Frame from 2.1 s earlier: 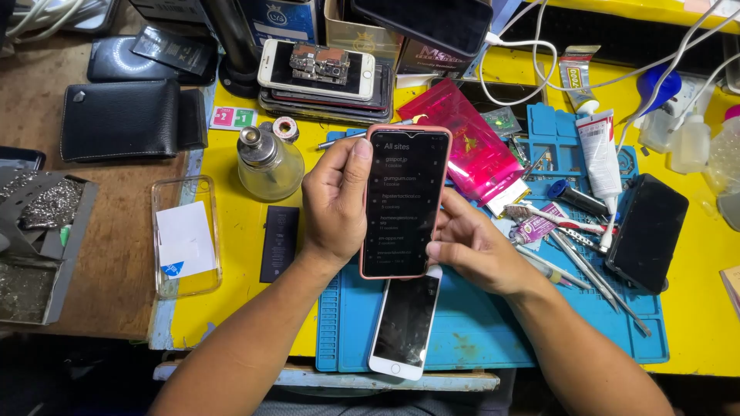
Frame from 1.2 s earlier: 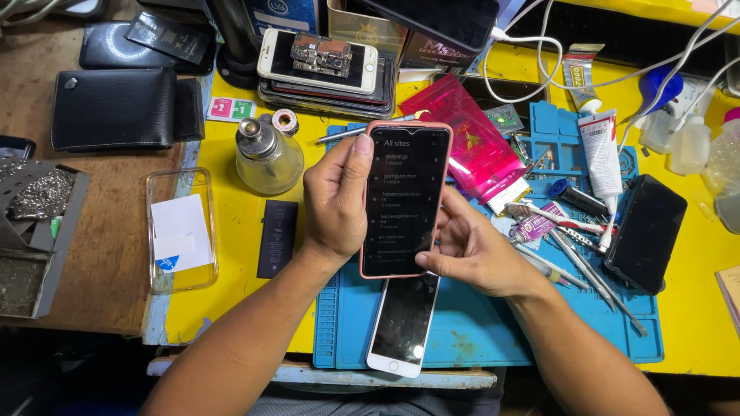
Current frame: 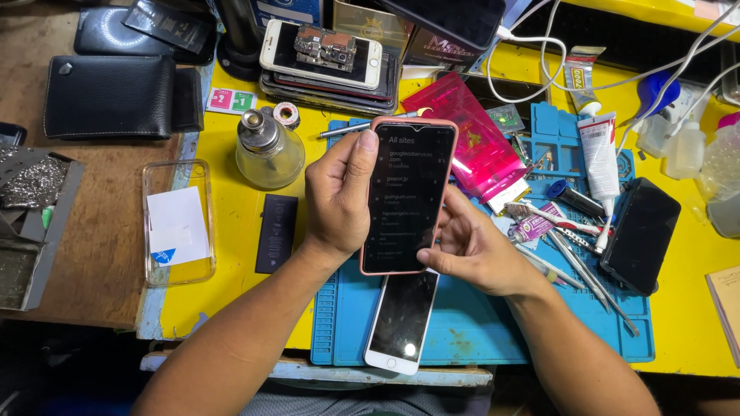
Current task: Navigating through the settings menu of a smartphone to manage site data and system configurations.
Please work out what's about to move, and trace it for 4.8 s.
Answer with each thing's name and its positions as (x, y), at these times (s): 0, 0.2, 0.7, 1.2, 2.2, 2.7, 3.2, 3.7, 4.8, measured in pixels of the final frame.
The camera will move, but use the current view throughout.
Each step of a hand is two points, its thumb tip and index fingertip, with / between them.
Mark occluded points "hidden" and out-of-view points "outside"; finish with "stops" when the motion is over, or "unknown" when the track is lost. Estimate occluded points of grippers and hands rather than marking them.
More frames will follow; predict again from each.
right hand: (420, 256)/(413, 181) (429, 252)/(419, 180) (419, 239)/(414, 181) (422, 262)/(415, 180) (424, 252)/(416, 191) (425, 253)/(416, 188) (421, 251)/(414, 190) stops

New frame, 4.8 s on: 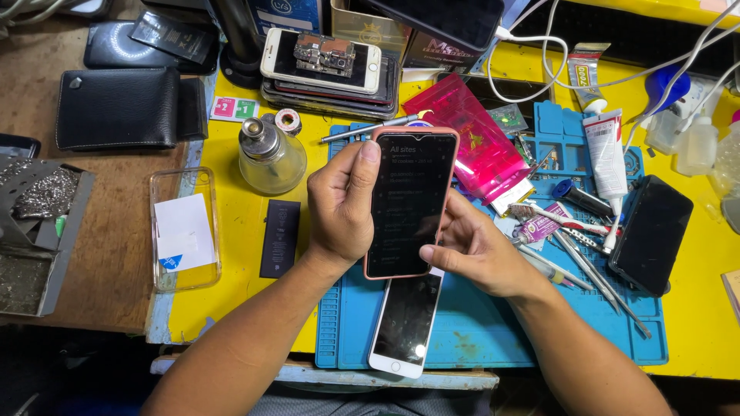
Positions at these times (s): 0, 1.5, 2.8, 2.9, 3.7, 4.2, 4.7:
right hand: (422, 253)/(412, 195) (419, 269)/(411, 200) (419, 263)/(408, 197) (420, 261)/(410, 196) (421, 268)/(412, 199) (420, 256)/(409, 195) (421, 269)/(411, 202)

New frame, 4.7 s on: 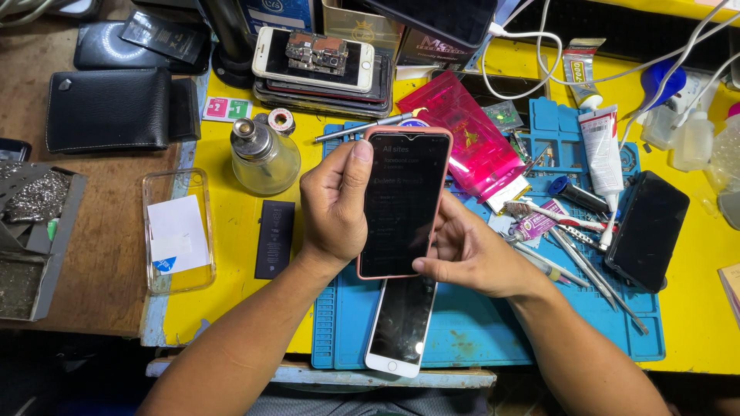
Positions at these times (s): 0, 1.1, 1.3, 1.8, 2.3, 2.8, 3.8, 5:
right hand: (416, 268)/(406, 200) (414, 265)/(403, 198) (415, 262)/(404, 199) (413, 248)/(403, 193) (416, 260)/(406, 198) (413, 251)/(404, 191) (414, 253)/(405, 191) (414, 267)/(404, 198)

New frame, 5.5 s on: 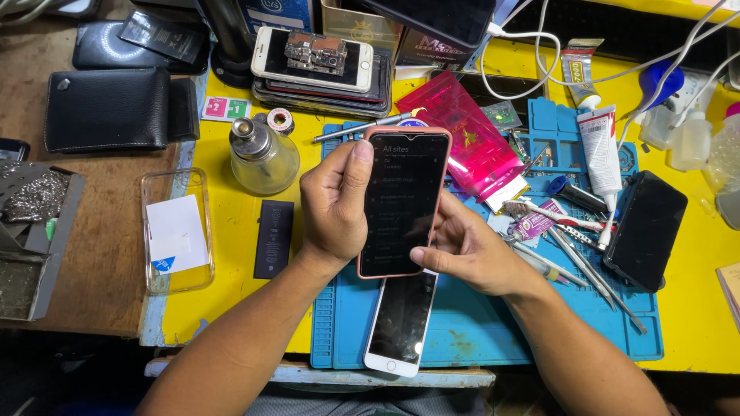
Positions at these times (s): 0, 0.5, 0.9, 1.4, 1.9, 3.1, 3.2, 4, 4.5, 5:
black smartphone in pink case: (404, 202) (403, 202) (403, 203) (402, 202) (399, 202) (405, 193) (409, 186) (430, 169) stops
left hand: (357, 148)/(384, 175) (358, 144)/(386, 174) (357, 147)/(387, 172) (356, 146)/(385, 173) (354, 144)/(375, 182) (355, 135)/(386, 159) (357, 137)/(388, 158) (408, 206)/(403, 123) (424, 212)/(404, 120) (407, 214)/(404, 129)
right hand: (412, 254)/(402, 193) (415, 269)/(405, 201) (411, 257)/(399, 196) (420, 239)/(405, 186) (414, 266)/(402, 196) (423, 253)/(405, 175) (426, 251)/(411, 174) (439, 240)/(432, 156) stops

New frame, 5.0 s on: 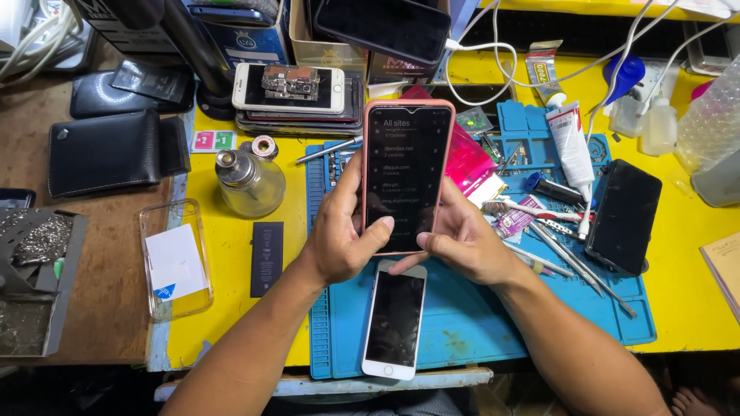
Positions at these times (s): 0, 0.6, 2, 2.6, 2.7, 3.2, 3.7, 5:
left hand: (389, 220)/(378, 142) (397, 218)/(375, 135) (399, 219)/(378, 136) (398, 216)/(373, 133) (398, 218)/(375, 135) (399, 218)/(374, 133) (398, 218)/(373, 134) (359, 176)/(387, 145)

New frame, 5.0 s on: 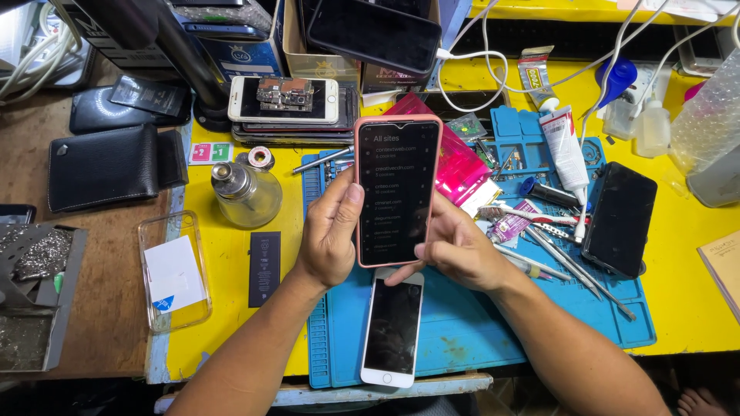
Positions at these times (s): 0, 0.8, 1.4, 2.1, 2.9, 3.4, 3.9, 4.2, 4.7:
left hand: (351, 187)/(379, 155) (348, 190)/(377, 166) (347, 192)/(379, 183) (348, 188)/(380, 177) (353, 188)/(385, 179) (343, 185)/(374, 172) stops
right hand: (413, 251)/(392, 188) (414, 252)/(389, 191) (419, 233)/(399, 197) (415, 247)/(404, 190) (413, 222)/(395, 186) (410, 255)/(395, 191) (413, 254)/(396, 187) (409, 241)/(395, 185) (409, 255)/(397, 187)

